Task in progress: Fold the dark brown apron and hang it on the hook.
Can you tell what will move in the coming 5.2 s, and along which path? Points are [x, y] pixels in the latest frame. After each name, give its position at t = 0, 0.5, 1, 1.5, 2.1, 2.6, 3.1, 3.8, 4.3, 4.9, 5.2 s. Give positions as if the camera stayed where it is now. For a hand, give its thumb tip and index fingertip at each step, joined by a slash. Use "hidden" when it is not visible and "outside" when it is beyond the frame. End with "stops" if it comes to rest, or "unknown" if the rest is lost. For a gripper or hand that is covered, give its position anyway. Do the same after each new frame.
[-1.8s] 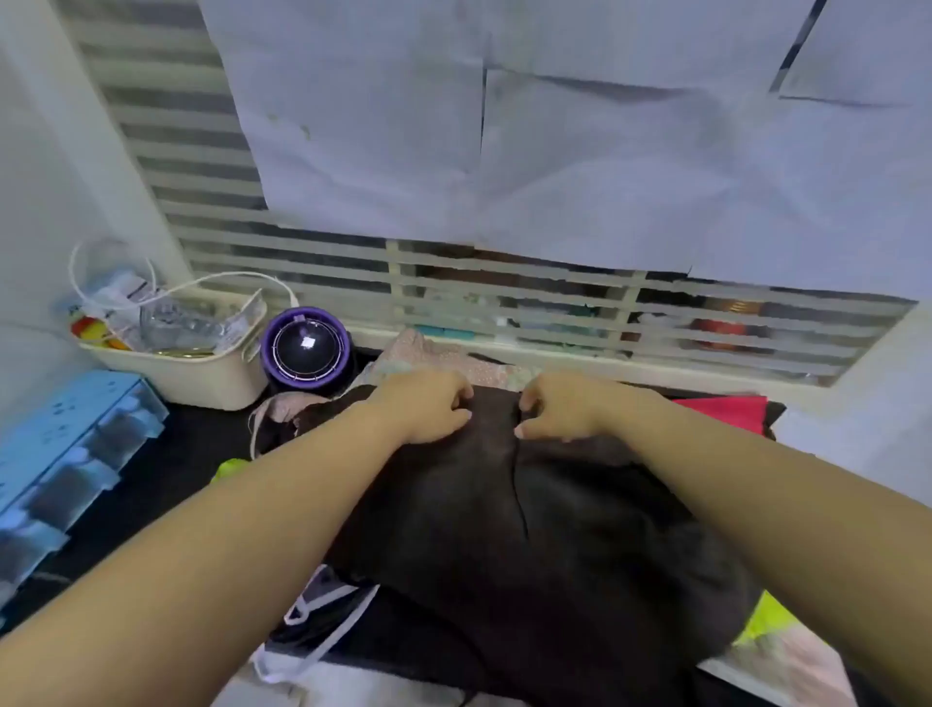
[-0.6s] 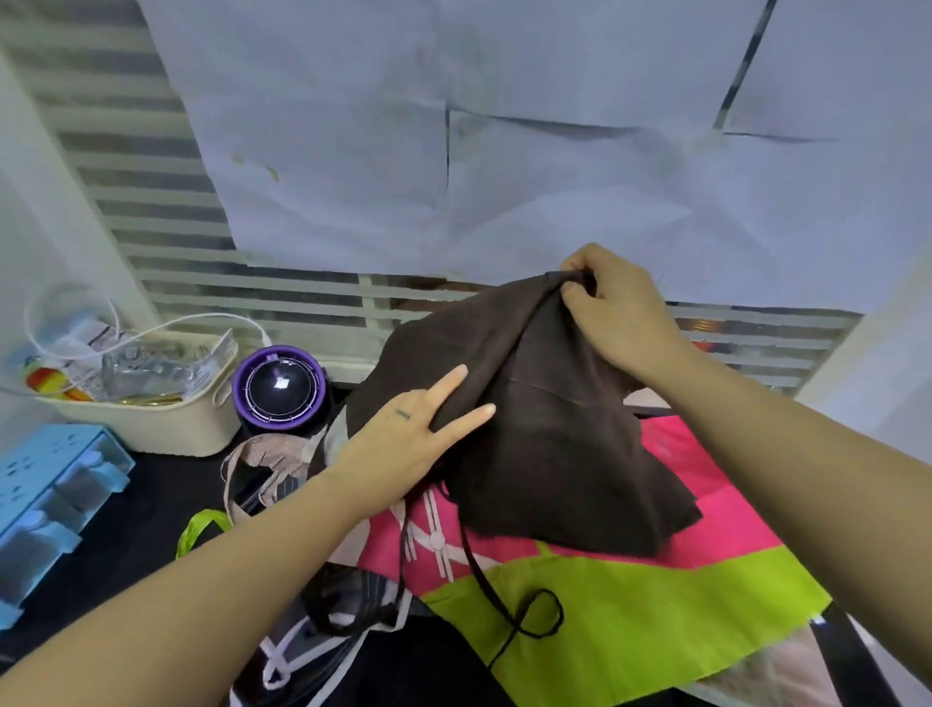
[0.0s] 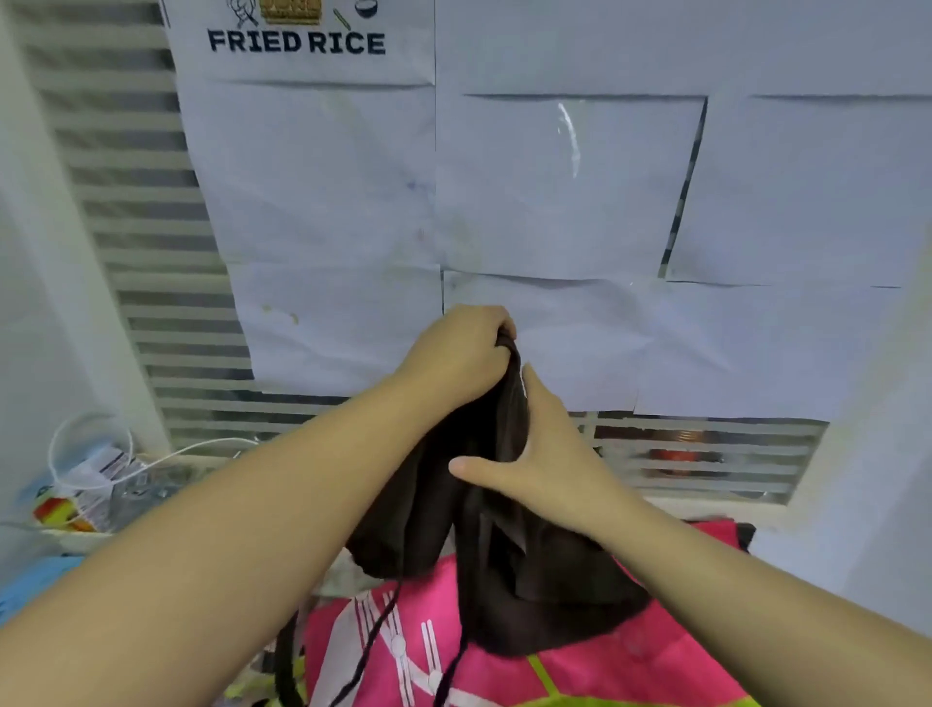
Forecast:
dark brown apron: [488, 510] [477, 498] [483, 498] [584, 456] [702, 484] outside [496, 650] [509, 684] [531, 696] [529, 682] [520, 700]
left hand: [488, 336]/[511, 327] [461, 279]/[483, 269] [436, 312]/[430, 308] [370, 242]/[383, 262] [413, 143]/[387, 232] [437, 569]/[424, 584] [318, 521]/[333, 506] outside outside outside outside
right hand: [453, 464]/[512, 354] [477, 463]/[488, 439] [625, 374]/[602, 366] [838, 252]/[858, 211] outside [627, 491]/[624, 485] [566, 460]/[564, 452] outside outside outside outside

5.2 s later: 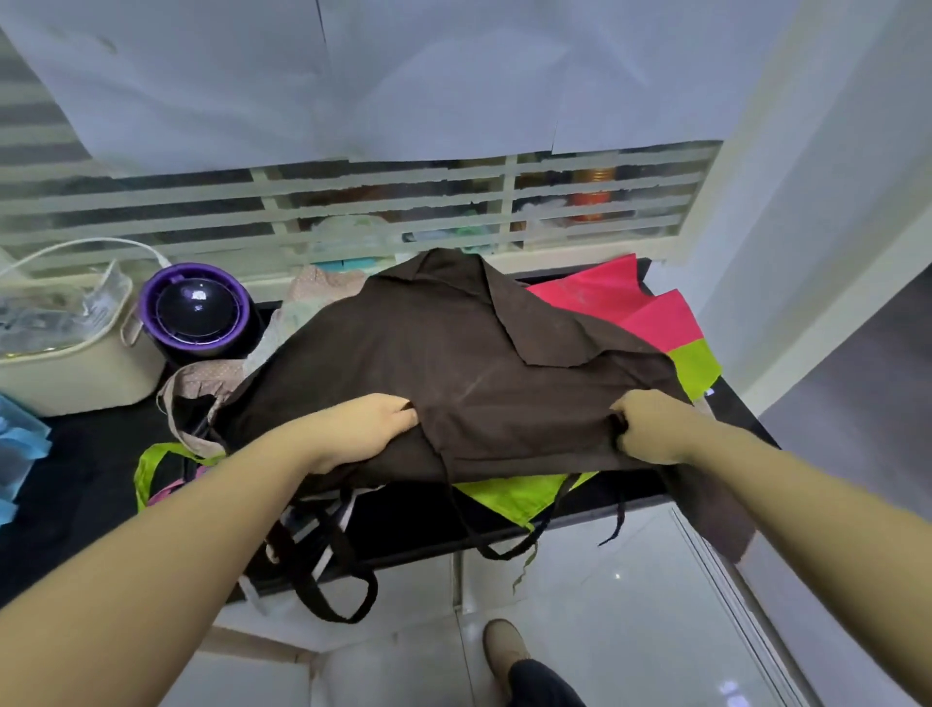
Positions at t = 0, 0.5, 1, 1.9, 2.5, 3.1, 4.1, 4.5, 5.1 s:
dark brown apron: [473, 386] [469, 370] [500, 351] [476, 341] [490, 346] [477, 351] [470, 352] [462, 332] [456, 342]
left hand: [423, 409]/[433, 430] [412, 345]/[422, 360] [422, 281]/[433, 295] [410, 302]/[420, 306] [396, 283]/[408, 291] [385, 275]/[375, 269] [396, 268]/[378, 266] [395, 276]/[403, 269] [362, 269]/[362, 267]
right hand: [628, 434]/[628, 439] [545, 391]/[539, 368] [591, 300]/[596, 283] [311, 165]/[318, 173] [488, 328]/[465, 308] [459, 254]/[460, 258] [425, 280]/[413, 270] [395, 237]/[387, 233] [324, 162]/[304, 176]

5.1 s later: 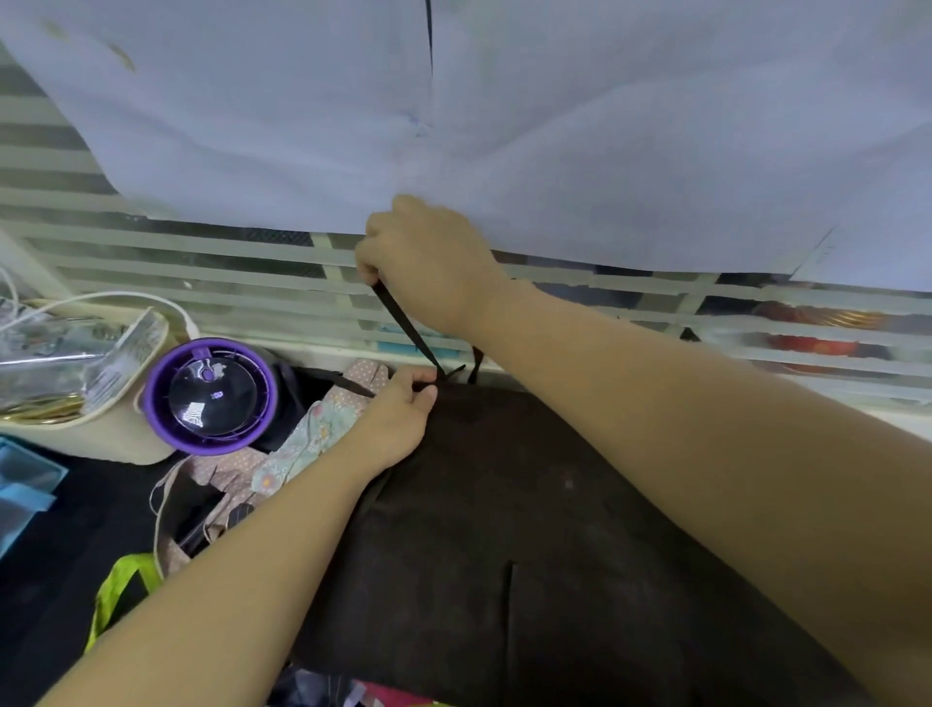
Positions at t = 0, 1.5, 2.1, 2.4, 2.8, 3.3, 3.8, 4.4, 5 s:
dark brown apron: [532, 561] [571, 625] [531, 626] [517, 623] [513, 580] [490, 551] [477, 576] [387, 662] [422, 583]
left hand: [431, 384]/[435, 373] [174, 638]/[175, 622] outside [190, 702]/[213, 621] [282, 667]/[317, 591] [240, 704]/[189, 679] [228, 680]/[180, 647] [25, 648]/[32, 597] outside
right hand: [403, 249]/[373, 260] [449, 596]/[410, 521] [460, 671]/[425, 602] outside/[351, 628] [357, 582]/[327, 560] [347, 563]/[341, 559] [283, 569]/[287, 554] [284, 515]/[281, 513] [297, 508]/[289, 472]

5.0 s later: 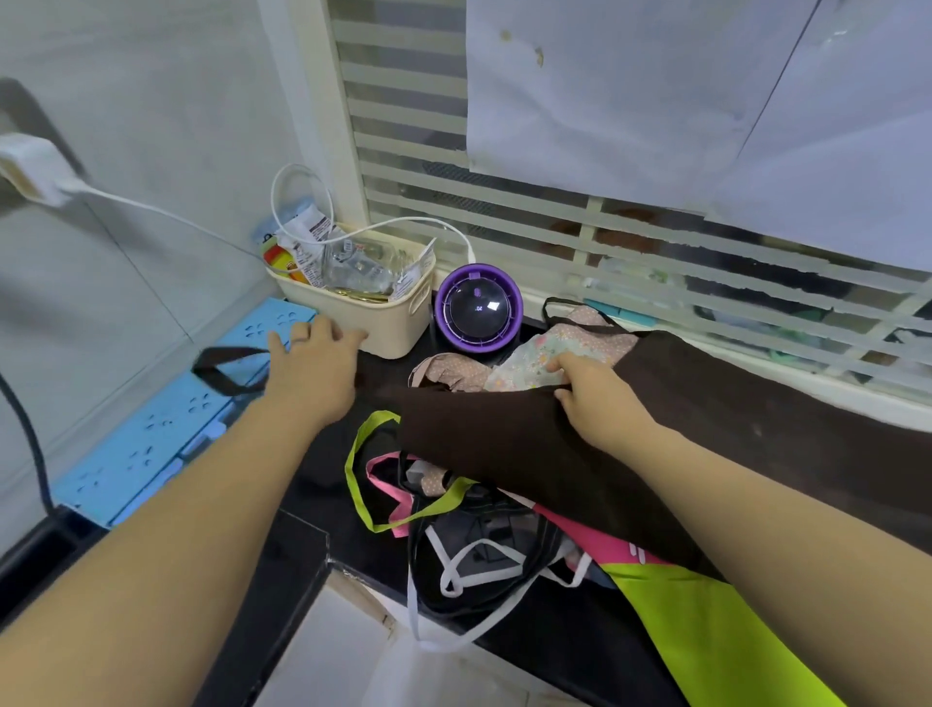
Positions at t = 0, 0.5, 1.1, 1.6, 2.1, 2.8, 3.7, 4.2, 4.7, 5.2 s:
dark brown apron: [663, 459] [719, 470] [747, 469] [709, 475] [683, 481] [672, 477] [699, 482] [719, 470] [682, 483] [674, 488]
left hand: [343, 378]/[361, 331] [524, 480]/[518, 496] [509, 429]/[505, 428] [438, 419]/[399, 441] [614, 381]/[591, 357] [612, 349]/[599, 373] [624, 326]/[636, 306] [650, 323]/[632, 314] [616, 368]/[618, 367] [589, 396]/[614, 356]
right hand: [558, 390]/[548, 367] [641, 501]/[652, 453] [657, 537]/[661, 457] [689, 549]/[648, 484] [745, 454]/[744, 417] [708, 385]/[701, 355] [777, 411]/[765, 387] [902, 427]/[892, 432] [900, 576]/[873, 555] [905, 637]/[893, 609]

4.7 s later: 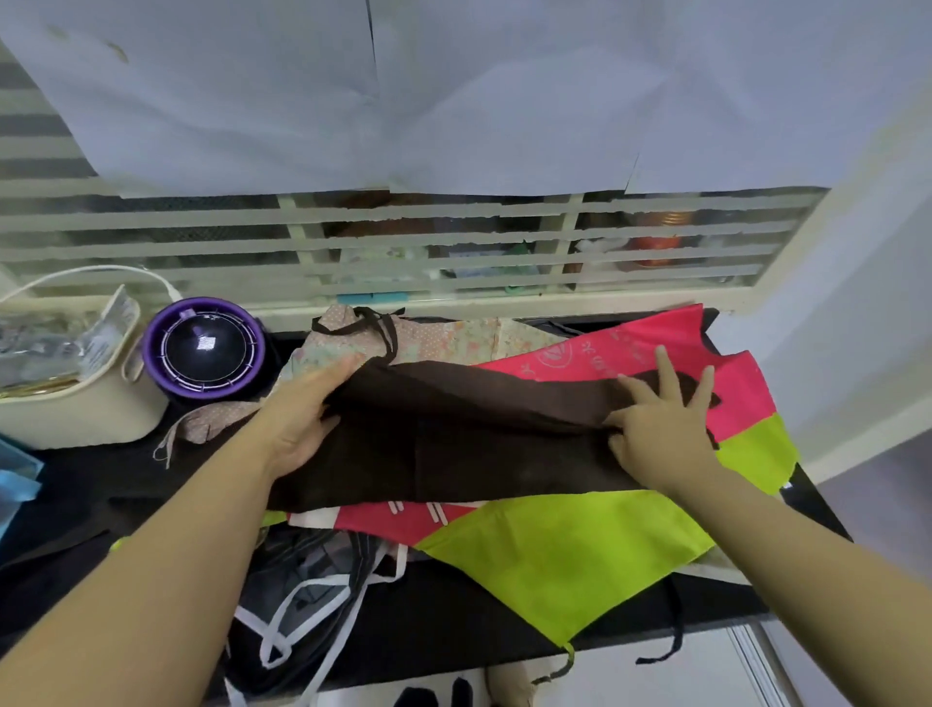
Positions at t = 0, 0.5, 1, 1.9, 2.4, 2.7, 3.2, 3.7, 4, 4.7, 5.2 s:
dark brown apron: [451, 437] [444, 446] [433, 443] [405, 456] [409, 463] [430, 452] [434, 459] [425, 459] [420, 457] [417, 458] [426, 459]
left hand: [354, 361]/[363, 357] [348, 395]/[360, 346] [384, 363]/[365, 410] [279, 399]/[277, 403] [413, 423]/[436, 386] [410, 436]/[401, 425] [376, 439]/[369, 481] [301, 427]/[314, 411] [285, 408]/[293, 387] [338, 406]/[346, 396] [392, 469]/[374, 460]
right hand: [613, 433]/[599, 424] [623, 478]/[607, 464] [484, 457]/[470, 425] [435, 511]/[404, 471] [429, 421]/[385, 379] [488, 402]/[505, 415] [513, 425]/[530, 431] [506, 416]/[522, 420] [511, 417]/[524, 421] [519, 411]/[529, 417] [584, 364]/[589, 380]

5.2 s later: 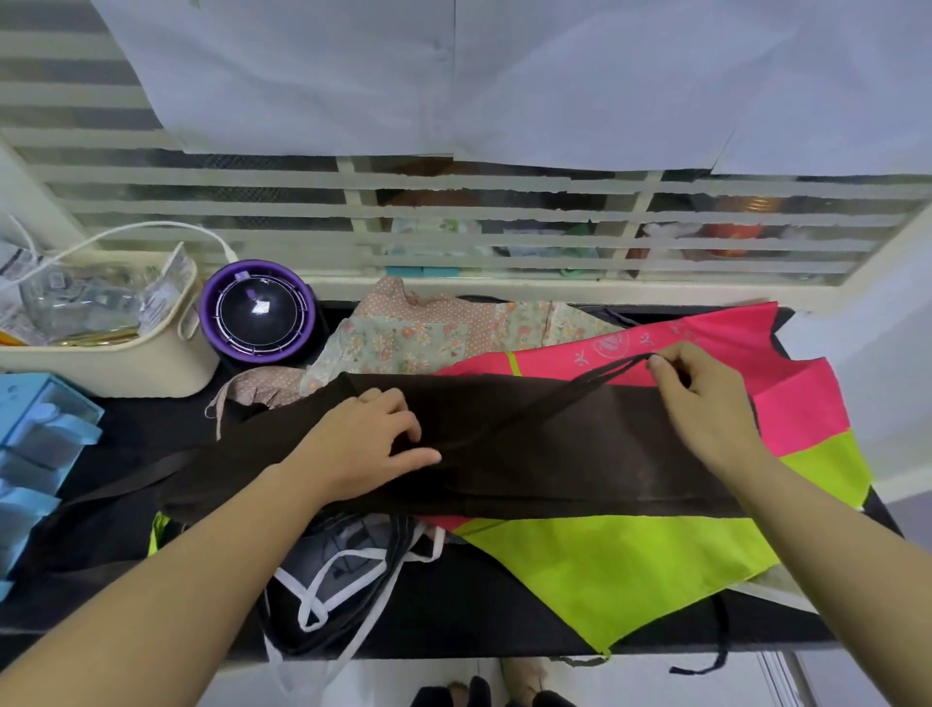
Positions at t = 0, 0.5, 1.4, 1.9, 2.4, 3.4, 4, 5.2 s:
dark brown apron: [473, 445] [477, 452] [459, 446] [488, 452] [566, 457] [521, 481] [513, 494] [565, 477]
left hand: [440, 452]/[418, 439] [472, 417]/[460, 416] [571, 478]/[585, 444] [593, 474]/[610, 442] [691, 472]/[707, 416] [443, 421]/[471, 438] [473, 446]/[477, 443] [574, 514]/[584, 470]
right hand: [651, 360]/[654, 377] [650, 435]/[651, 425] [724, 449]/[718, 463] [789, 389]/[769, 411] [777, 318]/[760, 332] [457, 477]/[460, 444] [639, 472]/[668, 434] [714, 408]/[698, 389]

